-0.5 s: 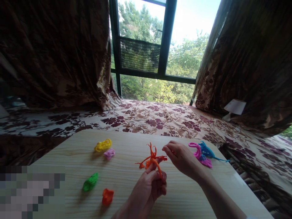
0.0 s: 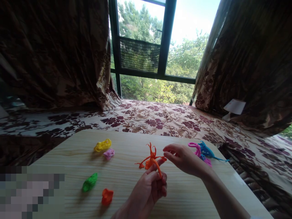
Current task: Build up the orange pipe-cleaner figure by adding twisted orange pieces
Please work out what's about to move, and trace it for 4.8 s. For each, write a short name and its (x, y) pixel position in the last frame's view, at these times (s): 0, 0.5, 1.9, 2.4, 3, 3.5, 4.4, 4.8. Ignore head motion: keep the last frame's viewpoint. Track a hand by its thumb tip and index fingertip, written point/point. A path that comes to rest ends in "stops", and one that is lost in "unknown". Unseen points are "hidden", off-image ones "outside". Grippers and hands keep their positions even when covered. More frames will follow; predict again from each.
left hand: (163, 175)/(163, 160) (165, 179)/(167, 174) (142, 157)/(147, 157) (144, 155)/(148, 161) (152, 156)/(156, 151) (156, 164)/(158, 152) (156, 160)/(156, 159) (155, 160)/(156, 159)
right hand: (168, 154)/(164, 153) (169, 158)/(165, 147) (159, 151)/(155, 153) (158, 152)/(155, 153) (161, 151)/(156, 152) (163, 150)/(157, 151) (162, 151)/(160, 154) (162, 149)/(159, 152)

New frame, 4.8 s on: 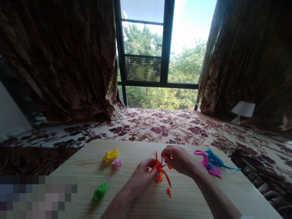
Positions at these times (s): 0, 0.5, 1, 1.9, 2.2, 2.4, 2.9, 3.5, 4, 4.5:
orange branched figure: (159, 169) (159, 169) (156, 168) (156, 168) (156, 168) (156, 168) (156, 168) (157, 168) (157, 168) (154, 165)
small orange twisted piece: hidden hidden hidden (178, 174) (177, 173) (176, 165) hidden hidden hidden (177, 170)
left hand: (161, 169)/(162, 168) (161, 170)/(162, 168) (160, 168)/(160, 164) outside outside (148, 163)/(153, 167) (149, 167)/(152, 155) (160, 171)/(160, 163) (159, 169)/(161, 168) (147, 164)/(150, 155)
right hand: (167, 157)/(164, 160) (167, 153)/(164, 155) (171, 153)/(168, 153) (180, 175)/(178, 174) (185, 180)/(177, 174) (180, 166)/(175, 165) (167, 160)/(163, 157) (167, 160)/(164, 163) (169, 156)/(166, 156) (178, 168)/(175, 167)

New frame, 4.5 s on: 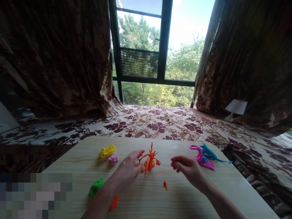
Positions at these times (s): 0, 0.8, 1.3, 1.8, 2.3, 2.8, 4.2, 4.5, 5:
small orange twisted piece: (173, 164) (172, 172) (171, 173) (171, 173) (172, 174) (172, 175) (173, 170) (172, 173) (172, 172)
left hand: (144, 159)/(147, 151) (173, 172)/(177, 177) (172, 171)/(176, 178) (173, 173)/(177, 182) (173, 173)/(177, 179) (172, 174)/(178, 181) (172, 174)/(173, 170) (171, 172)/(172, 169) (171, 173)/(173, 173)
right hand: (174, 162)/(171, 161) (175, 172)/(172, 173) (176, 175)/(169, 170) (175, 173)/(169, 172) (175, 179)/(167, 170) (175, 176)/(172, 175) (178, 172)/(176, 174) (174, 179)/(170, 176) (175, 177)/(171, 180)

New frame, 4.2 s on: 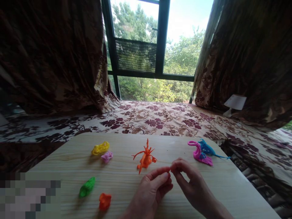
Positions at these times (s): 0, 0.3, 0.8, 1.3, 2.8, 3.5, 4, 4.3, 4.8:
left hand: (169, 173)/(170, 169) (167, 171)/(169, 167) (167, 172)/(169, 171) (174, 212)/(180, 211) (173, 213)/(181, 213) (172, 214)/(181, 215) (172, 215)/(180, 214) (172, 215)/(180, 214) (172, 184)/(173, 185)
right hand: (175, 171)/(173, 174) (170, 179)/(166, 175) (171, 177)/(167, 180) (157, 166)/(157, 150) (156, 158)/(153, 159) (153, 157)/(150, 157) (153, 155)/(152, 158) (153, 157)/(150, 154) (174, 165)/(169, 163)

